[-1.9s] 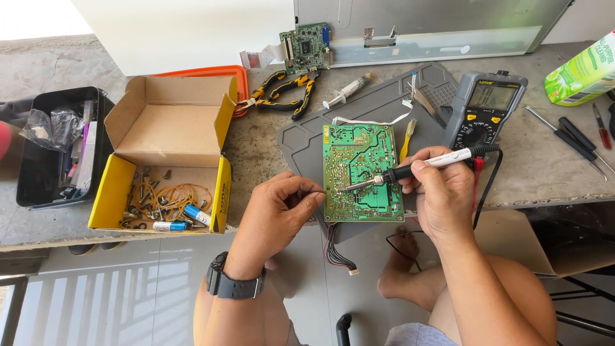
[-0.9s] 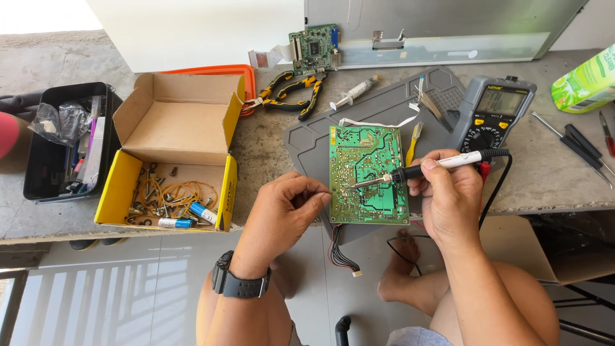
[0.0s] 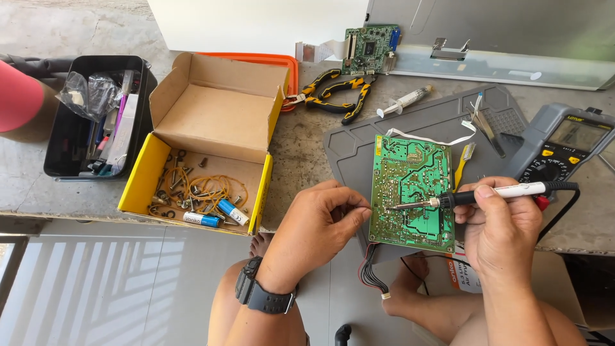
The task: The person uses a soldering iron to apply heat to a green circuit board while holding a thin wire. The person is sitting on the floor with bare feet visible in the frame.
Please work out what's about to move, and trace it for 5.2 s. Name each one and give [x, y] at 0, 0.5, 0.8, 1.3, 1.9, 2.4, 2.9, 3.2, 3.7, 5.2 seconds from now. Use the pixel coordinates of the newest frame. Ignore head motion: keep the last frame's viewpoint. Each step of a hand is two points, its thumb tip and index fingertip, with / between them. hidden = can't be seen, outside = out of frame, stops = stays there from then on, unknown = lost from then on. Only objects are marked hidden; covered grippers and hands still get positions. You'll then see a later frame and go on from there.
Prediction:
black and white soldering iron: [470, 197] [470, 197] [472, 195] [470, 196] [467, 195] [472, 194] [472, 204] [462, 205] stops
thin solder wire: [375, 210] [375, 210] [374, 210] [374, 210] [373, 209] [373, 208] [363, 200] [366, 202] [366, 203] [368, 209]
left hand: [365, 212]/[368, 216] [364, 212]/[367, 217] [364, 212]/[367, 217] [365, 211]/[367, 216] [364, 211]/[367, 216] [363, 210]/[366, 216] [354, 202]/[357, 202] [355, 204]/[357, 208] [356, 205]/[356, 209] [358, 211]/[360, 216]
right hand: [482, 189]/[477, 189] [481, 188]/[477, 189] [484, 186]/[479, 188] [483, 185]/[478, 187] [480, 186]/[476, 187] [485, 184]/[481, 187] [485, 200]/[481, 198] [478, 202]/[475, 199] stops

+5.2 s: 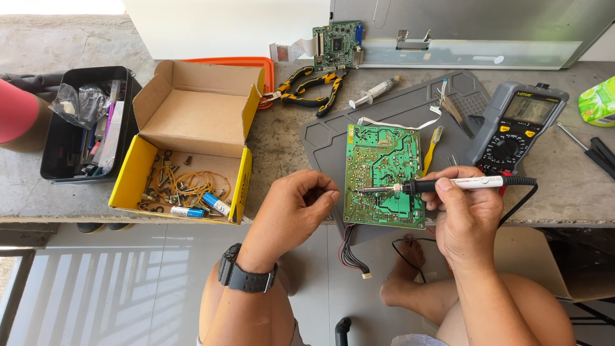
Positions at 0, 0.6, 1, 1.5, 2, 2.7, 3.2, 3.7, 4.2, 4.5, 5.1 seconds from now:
thin solder wire: [342, 193] [344, 193] [341, 190] [342, 190] [342, 192] [343, 196] [345, 197] [345, 197] [346, 197] [340, 186] [336, 179]
left hand: [333, 196]/[335, 201] [335, 196]/[337, 200] [332, 192]/[334, 197] [332, 190]/[334, 191] [334, 192]/[334, 192] [334, 197]/[336, 196] [336, 199]/[338, 196] [337, 198]/[339, 196] [337, 197]/[339, 195] [331, 189]/[335, 185] [326, 183]/[328, 181]

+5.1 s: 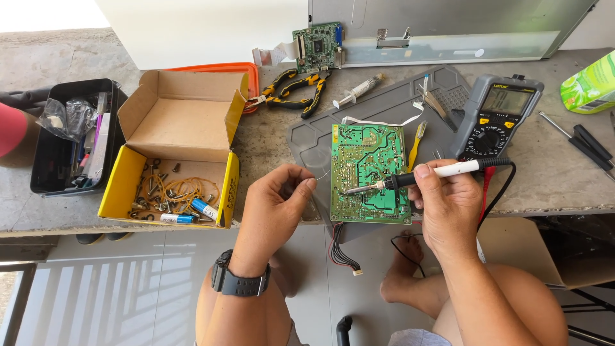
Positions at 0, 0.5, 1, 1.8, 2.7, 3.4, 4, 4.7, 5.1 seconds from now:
black and white soldering iron: [410, 179] [410, 178] [422, 174] [412, 183] stops
thin solder wire: [320, 178] [320, 181] [321, 181] [321, 182] [323, 183] [328, 198] stops
left hand: [311, 182]/[313, 179] [311, 184]/[314, 184] [311, 185]/[315, 185] [311, 186]/[314, 186] [313, 187]/[316, 187] [318, 200]/[320, 198] stops
right hand: [420, 166]/[420, 172] [421, 166]/[420, 172] [433, 163]/[430, 171] [419, 177]/[422, 174] [419, 177]/[422, 174] [427, 169]/[429, 173] stops

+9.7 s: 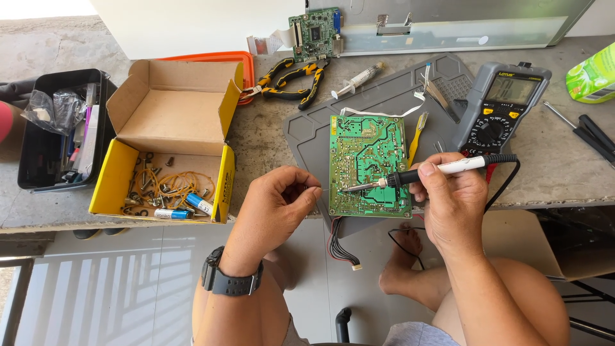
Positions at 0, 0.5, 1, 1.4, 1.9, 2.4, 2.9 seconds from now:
black and white soldering iron: [413, 176] [425, 171] [414, 174] [414, 176] [431, 175] stops
right hand: [423, 165]/[425, 169] [435, 160]/[435, 167] [425, 163]/[425, 168] [423, 164]/[424, 169] [446, 163]/[444, 169] [451, 164]/[450, 170] [444, 166]/[443, 171]

